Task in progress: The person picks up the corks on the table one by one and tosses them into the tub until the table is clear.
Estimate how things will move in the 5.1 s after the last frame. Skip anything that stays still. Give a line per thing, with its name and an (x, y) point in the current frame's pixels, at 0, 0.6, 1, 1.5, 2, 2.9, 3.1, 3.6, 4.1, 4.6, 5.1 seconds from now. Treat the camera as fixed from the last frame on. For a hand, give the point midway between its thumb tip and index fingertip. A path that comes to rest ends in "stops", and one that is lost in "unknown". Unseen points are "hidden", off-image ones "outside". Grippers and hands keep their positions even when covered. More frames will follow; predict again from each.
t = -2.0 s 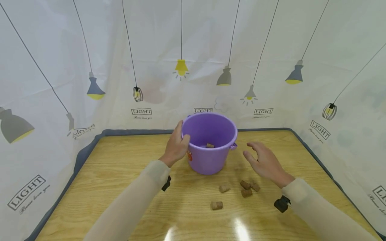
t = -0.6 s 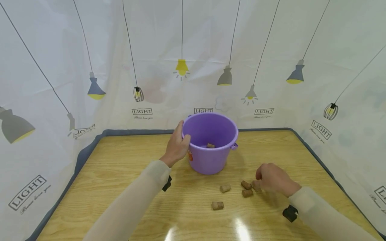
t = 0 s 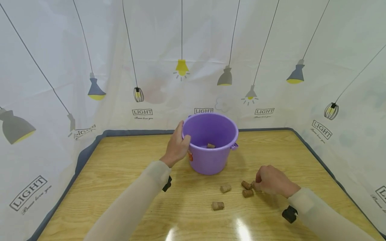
light brown cork: (256, 187) (253, 177) (251, 168) (250, 157) (248, 146) (240, 132) (237, 129) (230, 125) (225, 125) (219, 127) (217, 131)
right hand: (254, 184) (253, 178) (249, 168) (248, 157) (246, 147) (239, 134) (236, 132) (230, 128) (224, 128) (220, 129) (217, 132)

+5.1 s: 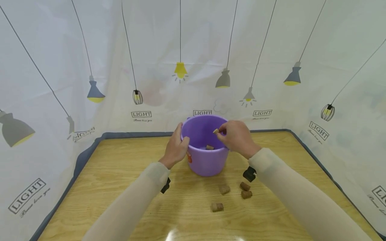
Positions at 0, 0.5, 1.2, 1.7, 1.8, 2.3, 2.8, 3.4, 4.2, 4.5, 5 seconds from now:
right hand: (216, 133) (217, 131) (225, 130) (230, 130) (232, 131) (237, 135) (239, 142) (240, 151) (240, 166) (240, 172) (241, 179)

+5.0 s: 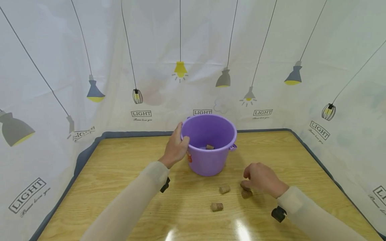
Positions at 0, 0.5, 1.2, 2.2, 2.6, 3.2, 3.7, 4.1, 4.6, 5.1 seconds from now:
dark brown cork: (245, 187) (244, 186) (244, 185) (243, 165) (242, 156) (243, 145) (241, 139) (236, 133) (229, 130) (223, 131)
right hand: (241, 179) (243, 184) (242, 183) (240, 165) (240, 157) (241, 146) (238, 139) (234, 134) (228, 132) (222, 133)

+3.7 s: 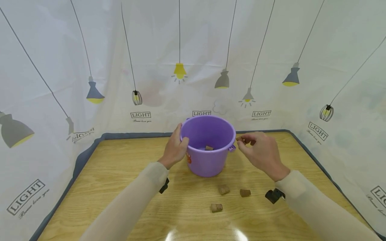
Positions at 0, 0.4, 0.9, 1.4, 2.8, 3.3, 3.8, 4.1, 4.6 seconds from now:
dark brown cork: (240, 139) (235, 134) (228, 131) (222, 132) hidden hidden hidden hidden hidden
right hand: (237, 140) (233, 135) (227, 133) (221, 133) (217, 134) (220, 135) (224, 136) (227, 137) (230, 140)

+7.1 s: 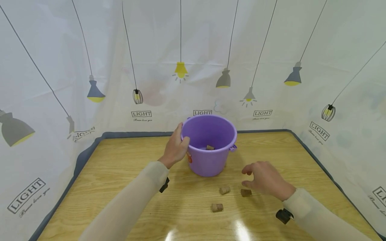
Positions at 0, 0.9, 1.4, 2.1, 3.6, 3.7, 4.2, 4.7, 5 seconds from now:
thick brown cork: (246, 193) (246, 193) (244, 192) (242, 181) (241, 158) (240, 158) (240, 150) (237, 141) (235, 136)
right hand: (241, 177) (243, 188) (243, 189) (240, 180) (238, 159) (238, 157) (237, 149) (235, 141) (233, 137)

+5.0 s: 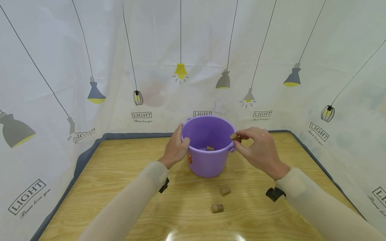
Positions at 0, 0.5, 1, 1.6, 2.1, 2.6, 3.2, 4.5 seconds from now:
thick brown cork: (235, 137) (230, 130) (225, 128) (220, 130) (217, 135) hidden hidden hidden
right hand: (233, 138) (229, 132) (224, 129) (218, 132) (215, 137) (217, 134) (218, 134) (227, 149)

